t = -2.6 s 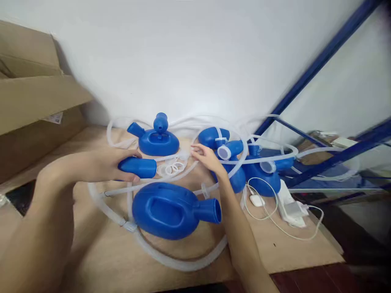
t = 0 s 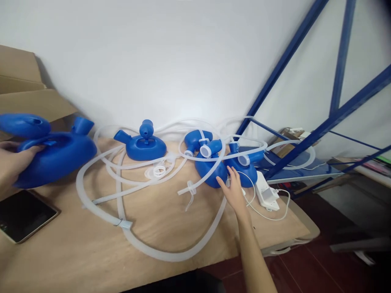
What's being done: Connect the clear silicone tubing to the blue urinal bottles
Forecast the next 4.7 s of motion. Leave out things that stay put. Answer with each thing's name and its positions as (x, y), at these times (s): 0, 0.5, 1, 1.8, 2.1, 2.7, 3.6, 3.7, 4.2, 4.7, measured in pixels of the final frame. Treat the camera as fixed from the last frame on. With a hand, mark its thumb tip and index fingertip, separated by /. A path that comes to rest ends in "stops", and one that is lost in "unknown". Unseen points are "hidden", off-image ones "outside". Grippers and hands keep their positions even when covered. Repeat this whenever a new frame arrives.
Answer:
blue urinal bottle: (212, 170) (210, 169) (207, 175) (209, 179) (213, 185) (222, 201) (227, 205) stops
blue funnel attachment: (214, 147) (214, 147) (210, 150) (207, 152) (208, 159) (220, 176) (233, 185) stops
clear silicone funnel sleeve: (205, 151) (206, 151) (201, 152) (199, 155) (204, 162) (219, 188) (246, 201) stops
clear silicone tube with cap: (222, 151) (222, 150) (218, 152) (193, 151) (198, 147) (201, 138) (198, 147) (198, 146) (196, 147) (194, 142)
right hand: (218, 177)/(226, 165) (212, 169)/(220, 158) (207, 169)/(212, 157) (197, 156)/(202, 143) (199, 165)/(201, 153) (209, 188)/(209, 176) (245, 196)/(230, 175) (238, 198)/(228, 174) (243, 199)/(226, 173) (245, 199)/(225, 172)

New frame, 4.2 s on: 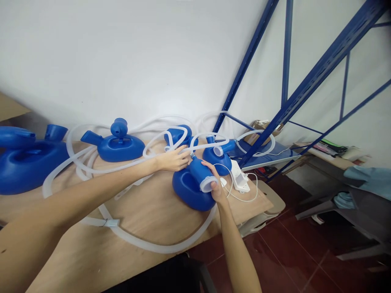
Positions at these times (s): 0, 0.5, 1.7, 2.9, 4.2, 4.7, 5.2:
blue urinal bottle: (192, 190) (192, 190) (193, 191) (194, 196) (197, 199) (197, 199) hidden
blue funnel attachment: (200, 173) (201, 173) (204, 173) (207, 176) (210, 179) (209, 180) hidden
clear silicone funnel sleeve: (208, 184) (209, 184) (215, 183) (222, 184) (227, 185) (226, 185) hidden
clear silicone tube with cap: (170, 142) (167, 138) (158, 145) (158, 159) (155, 162) (140, 172) (143, 168)
left hand: (185, 163)/(187, 170) (182, 158)/(182, 154) (174, 151)/(177, 146) (180, 178)/(164, 179) (176, 175)/(161, 176) (135, 172)/(123, 173) (140, 162)/(138, 163)
right hand: (211, 184)/(199, 163) (213, 184)/(199, 163) (222, 180)/(203, 164) (228, 178)/(202, 161) (230, 180)/(206, 167) (232, 180)/(208, 167) unknown

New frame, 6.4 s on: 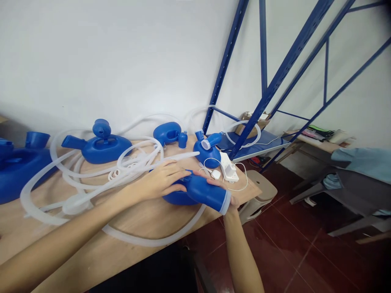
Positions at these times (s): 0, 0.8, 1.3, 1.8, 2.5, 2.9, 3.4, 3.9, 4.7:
blue urinal bottle: (177, 191) (178, 193) (177, 188) (175, 183) stops
blue funnel attachment: (205, 192) (219, 196) (183, 187) (96, 166) (85, 175) (70, 175) (70, 177) (64, 177) (76, 192)
clear silicone funnel sleeve: (225, 203) (244, 209) (210, 189) (121, 160) (110, 166) (95, 163) (97, 164) (98, 168) (113, 171)
left hand: (185, 190)/(190, 175) (192, 177)/(197, 174) (165, 200)/(171, 161) (89, 172)/(82, 165) (87, 174)/(73, 172) (74, 172)/(61, 176) (75, 173)/(63, 179) unknown
right hand: (234, 197)/(208, 181) (247, 214)/(232, 191) (210, 177)/(193, 175) (104, 179)/(124, 153) (107, 184)/(101, 160) (99, 184)/(79, 177) (100, 185)/(99, 190) (97, 178)/(97, 162) (108, 168)/(98, 169)

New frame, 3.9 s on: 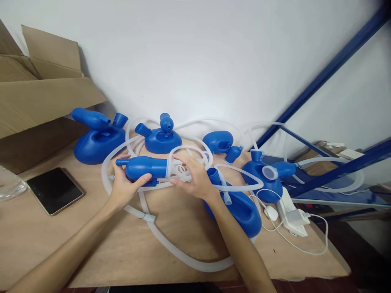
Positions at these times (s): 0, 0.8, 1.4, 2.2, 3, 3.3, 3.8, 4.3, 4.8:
blue funnel attachment: (144, 168) (146, 184) (127, 165) (134, 167) (130, 158) (132, 160) (133, 161) (136, 161) (138, 162)
clear silicone funnel sleeve: (169, 168) (178, 174) (172, 163) (165, 162) (185, 164) (178, 163) (179, 155) (175, 161) (173, 164)
right hand: (168, 179)/(169, 161) (176, 170)/(165, 166) (180, 156)/(174, 151) (152, 164)/(162, 170) (187, 153)/(190, 153) (177, 171)/(180, 162) (186, 158)/(180, 151) (181, 166)/(168, 157) (173, 161)/(167, 151)

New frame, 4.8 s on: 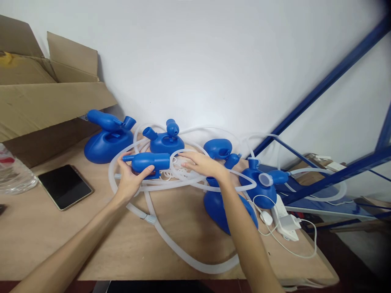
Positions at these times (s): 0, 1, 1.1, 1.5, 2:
blue urinal bottle: (227, 212) (236, 216) (230, 213) (233, 223) (229, 222)
blue funnel attachment: (148, 163) (213, 199) (231, 187) (272, 204) (251, 199)
left hand: (154, 165)/(133, 153) (211, 214)/(208, 191) (235, 201)/(222, 181) (263, 217)/(259, 192) (252, 213)/(245, 190)
right hand: (180, 164)/(175, 154) (240, 213)/(245, 197) (240, 212)/(246, 200) (245, 222)/(247, 212) (244, 214)/(242, 206)

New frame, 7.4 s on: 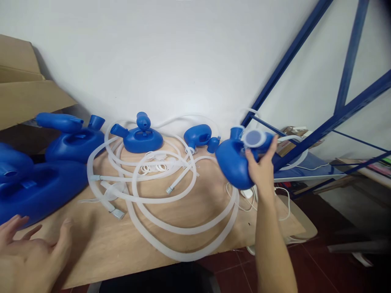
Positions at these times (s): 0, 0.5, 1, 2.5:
blue urinal bottle with funnel: (238, 160) (208, 194) (208, 199) (206, 193)
clear silicone tube: (292, 138) (276, 141) (272, 137) (280, 140)
right hand: (246, 151)/(276, 139) (209, 184)/(224, 166) (203, 185)/(207, 163) (206, 170)/(211, 159)

